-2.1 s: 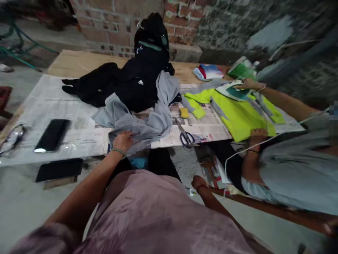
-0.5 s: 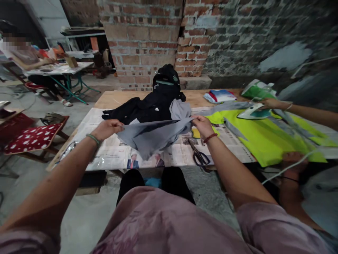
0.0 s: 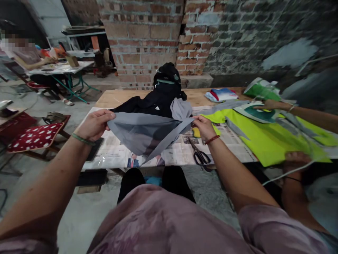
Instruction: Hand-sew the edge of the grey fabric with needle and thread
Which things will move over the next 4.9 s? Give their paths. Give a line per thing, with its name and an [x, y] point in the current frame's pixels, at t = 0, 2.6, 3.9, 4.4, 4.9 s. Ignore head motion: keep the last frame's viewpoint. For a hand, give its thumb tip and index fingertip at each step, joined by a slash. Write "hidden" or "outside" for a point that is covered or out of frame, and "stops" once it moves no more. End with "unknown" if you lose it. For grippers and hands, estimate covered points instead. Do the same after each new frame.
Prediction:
grey fabric garment: [151, 131] [157, 133] [148, 144] [145, 150] [156, 152]
left hand: [115, 116]/[113, 117] [134, 146]/[130, 150] [110, 180]/[107, 178] [109, 190]/[110, 188] [125, 196]/[123, 197]
right hand: [191, 120]/[190, 120] [182, 154]/[179, 153] [172, 144]/[170, 142] [158, 143]/[153, 136] [182, 152]/[180, 150]

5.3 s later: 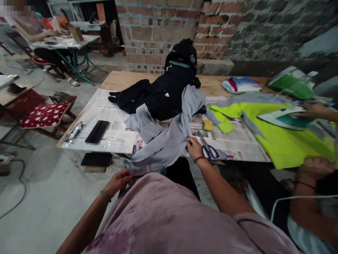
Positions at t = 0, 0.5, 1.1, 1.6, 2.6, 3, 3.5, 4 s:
grey fabric garment: [165, 141] [154, 104] [158, 127] [158, 130] stops
left hand: [133, 176]/[131, 176] [108, 78]/[105, 78] [123, 140]/[123, 144] [123, 151]/[121, 151] [131, 158]/[133, 156] [125, 153]/[123, 154] [125, 151]/[121, 152] [130, 163]/[130, 162]
right hand: [188, 142]/[185, 140] [190, 90]/[188, 90] [185, 144]/[181, 142] stops

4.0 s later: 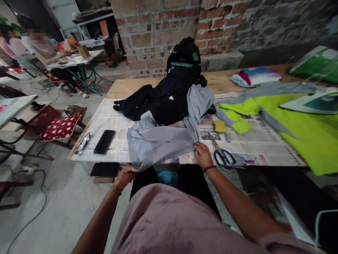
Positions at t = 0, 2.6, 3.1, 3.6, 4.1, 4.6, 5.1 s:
grey fabric garment: [165, 138] [177, 130] [177, 130] [174, 132] [174, 132] [174, 133] [184, 120]
right hand: [196, 150]/[192, 147] [209, 150]/[209, 151] [210, 138]/[207, 138] [226, 165]/[224, 163] [201, 165]/[202, 167] [216, 170]/[213, 166] [220, 125]/[218, 128]

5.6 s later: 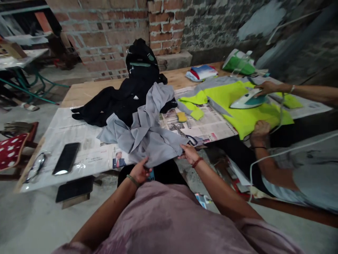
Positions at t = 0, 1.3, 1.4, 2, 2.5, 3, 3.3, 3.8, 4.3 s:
blue-handled scissors: [189, 140] [189, 140] [189, 140] [189, 140] [189, 140] [189, 140] [189, 140] [186, 141] [191, 150]
left hand: [148, 158]/[150, 161] [151, 166]/[150, 165] [149, 166]/[148, 165] unknown
right hand: [179, 145]/[180, 146] [175, 151]/[177, 141] [174, 149]/[175, 147] [144, 176]/[140, 169] [164, 166]/[164, 167] [171, 156]/[170, 158] [179, 167]/[179, 165] [190, 144]/[189, 139] [193, 155]/[193, 145]

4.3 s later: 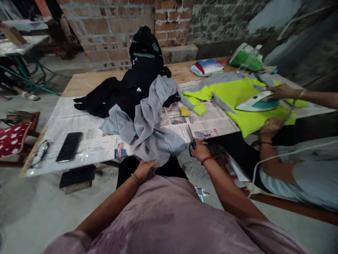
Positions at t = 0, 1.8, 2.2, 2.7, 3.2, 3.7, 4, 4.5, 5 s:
blue-handled scissors: [192, 143] [191, 153] [198, 163] [196, 187] [185, 177] [184, 180] [179, 179] [172, 173] [170, 176]
right hand: [193, 149]/[194, 140] [184, 152]/[187, 152] [191, 161]/[195, 157] [193, 189]/[190, 189] [180, 172]/[177, 176] [177, 175]/[177, 179] [174, 172]/[171, 179] [169, 163]/[165, 175] [166, 167]/[163, 175]

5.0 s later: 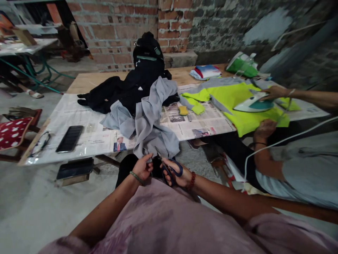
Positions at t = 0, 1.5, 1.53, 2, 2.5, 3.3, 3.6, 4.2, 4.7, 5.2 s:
blue-handled scissors: [167, 166] [159, 162] [159, 162] [159, 158] [158, 157] [156, 154] [154, 148] [153, 145] [154, 141] [153, 139]
left hand: [153, 153]/[151, 157] [148, 156]/[143, 159] [148, 156]/[144, 160] [148, 157]/[142, 161] [145, 157]/[140, 159] [142, 157]/[137, 161] [144, 158]/[140, 161] [142, 159]/[137, 161] stops
right hand: [163, 158]/[160, 166] [157, 153]/[153, 164] [158, 153]/[153, 163] [155, 150]/[151, 159] [155, 149]/[152, 157] [153, 147]/[150, 155] [153, 142]/[150, 152] [151, 140]/[149, 150] [152, 136]/[150, 145] [151, 134]/[149, 143]

